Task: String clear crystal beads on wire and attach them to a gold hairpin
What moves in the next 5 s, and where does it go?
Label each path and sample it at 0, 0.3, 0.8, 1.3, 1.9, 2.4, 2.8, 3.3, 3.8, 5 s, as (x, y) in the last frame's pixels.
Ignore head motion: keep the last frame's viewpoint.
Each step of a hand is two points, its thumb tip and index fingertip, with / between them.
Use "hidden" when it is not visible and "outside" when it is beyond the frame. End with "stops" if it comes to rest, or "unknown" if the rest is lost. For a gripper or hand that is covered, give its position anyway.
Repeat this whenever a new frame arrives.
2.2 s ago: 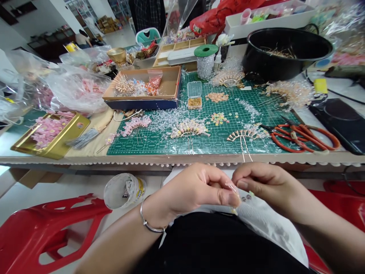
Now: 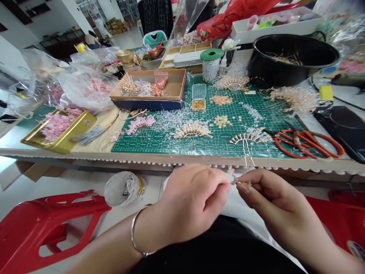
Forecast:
beaded wire sprig with yellow and pink flowers: (233, 177) (236, 190) (232, 175) (227, 183) (225, 198) (207, 182) (196, 172) (194, 170) (194, 173) (173, 166)
left hand: (226, 187)/(227, 195) (227, 181)/(221, 183) (235, 177)/(237, 181) (229, 180)/(224, 185) (216, 193)/(213, 201) (205, 180)/(204, 185) (194, 169)/(196, 180) (192, 168)/(195, 178) (193, 173)/(194, 181) (187, 168)/(186, 171)
right hand: (237, 184)/(234, 190) (241, 191)/(240, 198) (238, 177)/(231, 162) unknown

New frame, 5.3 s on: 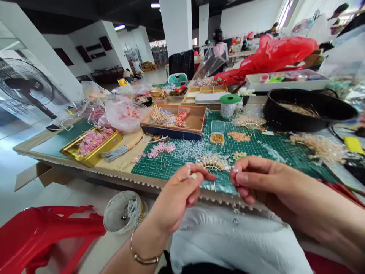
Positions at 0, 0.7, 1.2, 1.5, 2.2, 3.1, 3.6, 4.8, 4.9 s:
beaded wire sprig with yellow and pink flowers: (189, 175) (267, 264) (262, 235) (259, 229) outside (255, 243) (251, 226) (258, 239) (256, 239)
clear crystal bead strand: (236, 199) outside outside outside (292, 261) outside outside (295, 266) (297, 266)
left hand: (209, 179)/(210, 183) (286, 265)/(289, 273) outside outside/(293, 263) (276, 257)/(283, 256) (282, 262)/(278, 267) (273, 251)/(282, 261) (273, 263)/(275, 261) (272, 259)/(272, 260)
right hand: (232, 172)/(236, 180) outside (310, 265)/outside (306, 255)/outside (302, 261)/outside (281, 263)/outside (288, 264)/outside (284, 243)/(287, 265) (281, 241)/(289, 266)

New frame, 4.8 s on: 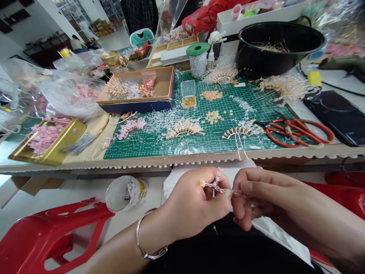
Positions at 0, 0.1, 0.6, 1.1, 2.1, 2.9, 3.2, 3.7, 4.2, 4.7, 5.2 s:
beaded wire sprig with yellow and pink flowers: (215, 185) (214, 186) (213, 185) (214, 181) (210, 191) (216, 191) (206, 178) (200, 166) (216, 186) (229, 192) (231, 199)
clear crystal bead strand: (242, 198) (244, 198) (250, 194) (237, 186) (234, 193) (227, 183) (215, 200) (227, 198) (238, 208) (232, 226) (220, 211)
left hand: (226, 200)/(226, 199) (226, 198)/(225, 199) (223, 192)/(226, 196) (228, 188)/(226, 192) (225, 192)/(226, 204) (223, 186)/(222, 197) (238, 191)/(225, 196) (205, 171)/(211, 171) (213, 176)/(214, 182) (243, 182)/(230, 185) (243, 187)/(223, 181)
right hand: (235, 182)/(236, 199) (232, 181)/(237, 200) (237, 182)/(242, 199) (235, 188)/(249, 199) (236, 191)/(247, 207) (227, 182)/(226, 193) (237, 195)/(230, 200) (246, 187)/(251, 197) (255, 187)/(260, 202) (241, 198)/(234, 205) (247, 195)/(232, 199)

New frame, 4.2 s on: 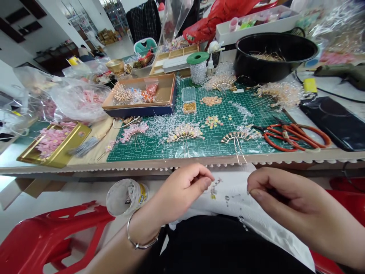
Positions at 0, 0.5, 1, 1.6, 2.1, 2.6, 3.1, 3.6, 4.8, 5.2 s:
beaded wire sprig with yellow and pink flowers: (214, 188) (225, 193) (227, 200) (224, 189) (231, 179) (230, 175) (230, 178) (226, 182) (222, 179) (218, 183)
clear crystal bead strand: (234, 209) (227, 225) (217, 211) (218, 203) hidden hidden hidden (216, 220) hidden hidden
left hand: (210, 178)/(212, 184) (237, 183)/(226, 186) (238, 188)/(220, 183) (226, 184)/(214, 177) (219, 181)/(221, 184) (238, 195)/(234, 190) (230, 191)/(234, 195) (235, 193)/(226, 185) (231, 195)/(221, 187) (222, 192)/(223, 181)
right hand: (251, 189)/(255, 203) (236, 199)/(230, 206) (242, 196)/(228, 200) (239, 188)/(224, 189) (240, 184)/(234, 185) (239, 189)/(235, 191) (236, 191)/(233, 192) (236, 190)/(232, 192) (224, 184)/(228, 192) (224, 190)/(224, 197)

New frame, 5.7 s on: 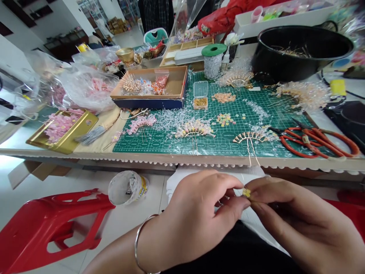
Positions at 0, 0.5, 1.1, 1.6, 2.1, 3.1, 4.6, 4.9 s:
beaded wire sprig with yellow and pink flowers: (246, 194) (246, 194) (242, 189) (247, 194) (230, 167) (236, 175) (246, 201) (249, 209)
clear crystal bead strand: hidden (224, 237) (241, 234) (256, 232) (248, 188) (255, 190) hidden (253, 233)
left hand: (247, 202)/(244, 189) (247, 201)/(245, 209) (245, 196)/(243, 203) (260, 204)/(246, 200) (233, 164)/(226, 174) (235, 172)/(229, 184) (240, 195)/(235, 205) (252, 205)/(247, 210)
right hand: (249, 203)/(249, 205) (247, 200)/(246, 206) (246, 195)/(245, 202) (246, 187)/(244, 197) (271, 193)/(259, 186) (246, 175)/(239, 174) (246, 195)/(240, 203) (234, 155)/(239, 165)

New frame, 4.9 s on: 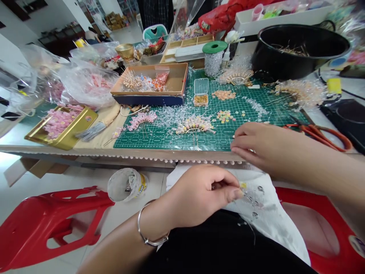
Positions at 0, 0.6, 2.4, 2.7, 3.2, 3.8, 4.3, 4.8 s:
beaded wire sprig with yellow and pink flowers: (249, 196) (254, 201) (243, 164) (235, 157) (242, 173) (265, 200) (253, 177) (252, 180)
clear crystal bead strand: (252, 217) (253, 226) (264, 187) (257, 189) (249, 181) (270, 213) (259, 187) (262, 192)
left hand: (252, 192)/(246, 197) (259, 205)/(251, 204) (233, 171)/(235, 177) (227, 164)/(227, 165) (226, 177)/(235, 172) (243, 202)/(252, 204) (238, 182)/(246, 179) (251, 188)/(249, 184)

